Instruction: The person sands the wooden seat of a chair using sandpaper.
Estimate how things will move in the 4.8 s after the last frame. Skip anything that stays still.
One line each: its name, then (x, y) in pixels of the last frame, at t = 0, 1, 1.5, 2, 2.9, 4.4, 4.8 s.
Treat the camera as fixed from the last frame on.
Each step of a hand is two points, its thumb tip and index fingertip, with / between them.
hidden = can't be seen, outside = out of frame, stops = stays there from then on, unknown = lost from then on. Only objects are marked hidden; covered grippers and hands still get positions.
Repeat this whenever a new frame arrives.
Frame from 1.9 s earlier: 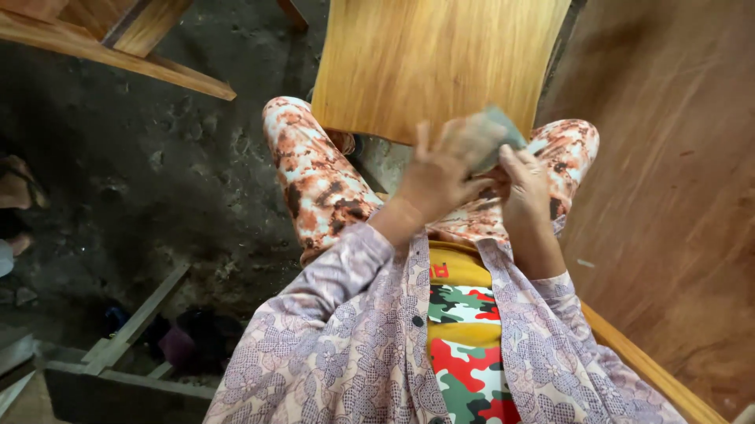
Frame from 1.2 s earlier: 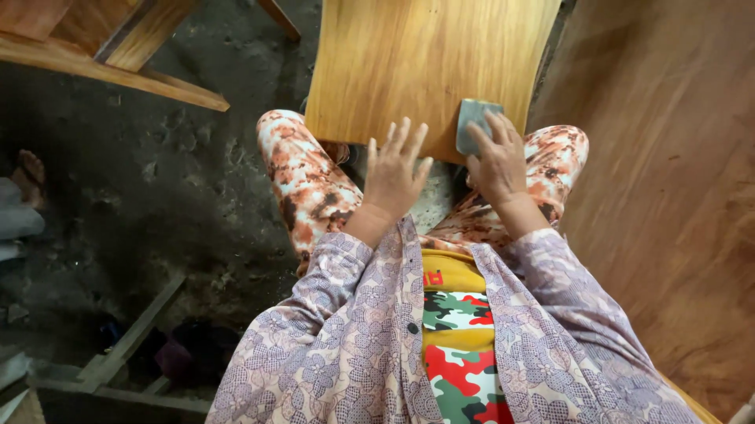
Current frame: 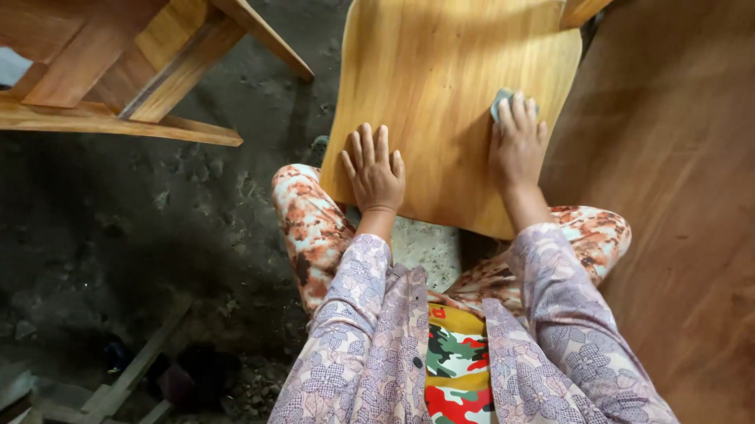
grey-blue sandpaper piece: (505, 108) (547, 65) (498, 200) (549, 61) (488, 160) (515, 65) (513, 70)
right hand: (495, 130)/(499, 104) (541, 82)/(542, 64) (491, 214)/(494, 191) (544, 80)/(544, 57) (494, 158)/(518, 127) (498, 96)/(501, 73) (478, 109)/(498, 75)

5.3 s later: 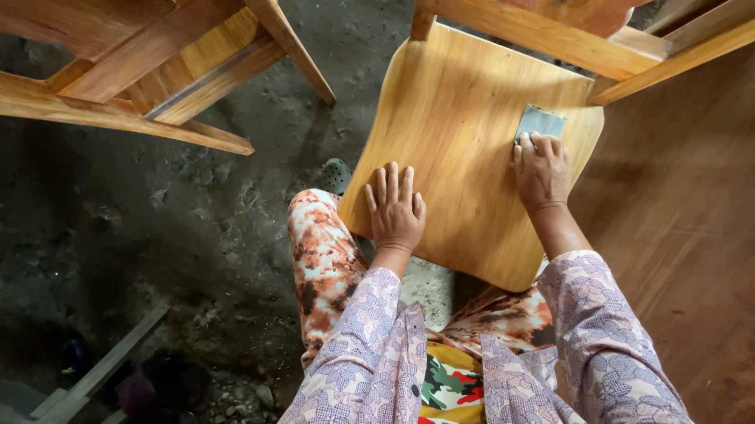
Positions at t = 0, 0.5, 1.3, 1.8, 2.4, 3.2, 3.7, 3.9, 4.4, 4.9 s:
grey-blue sandpaper piece: (539, 127) (494, 186) (462, 217) (472, 249) (511, 151) (512, 76) (457, 152) (472, 77) (436, 160) (441, 61)
left hand: (418, 197)/(409, 168) (429, 203)/(426, 174) (429, 223)/(452, 197) (386, 170)/(380, 141) (388, 170)/(379, 138) (386, 169)/(378, 136) stops
right hand: (517, 148)/(522, 134) (480, 206)/(485, 213) (453, 236)/(460, 210) (471, 259)/(471, 235) (512, 165)/(514, 139) (510, 96)/(508, 68) (452, 163)/(453, 144) (468, 91)/(471, 72) (430, 168)/(432, 147) (443, 77)/(439, 57)

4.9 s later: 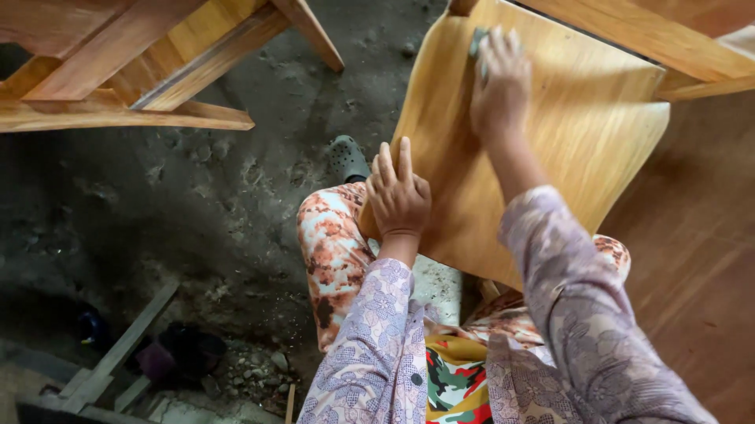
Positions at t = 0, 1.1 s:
grey-blue sandpaper piece: (483, 47) (430, 56)
right hand: (483, 67)/(480, 41) (430, 77)/(424, 55)

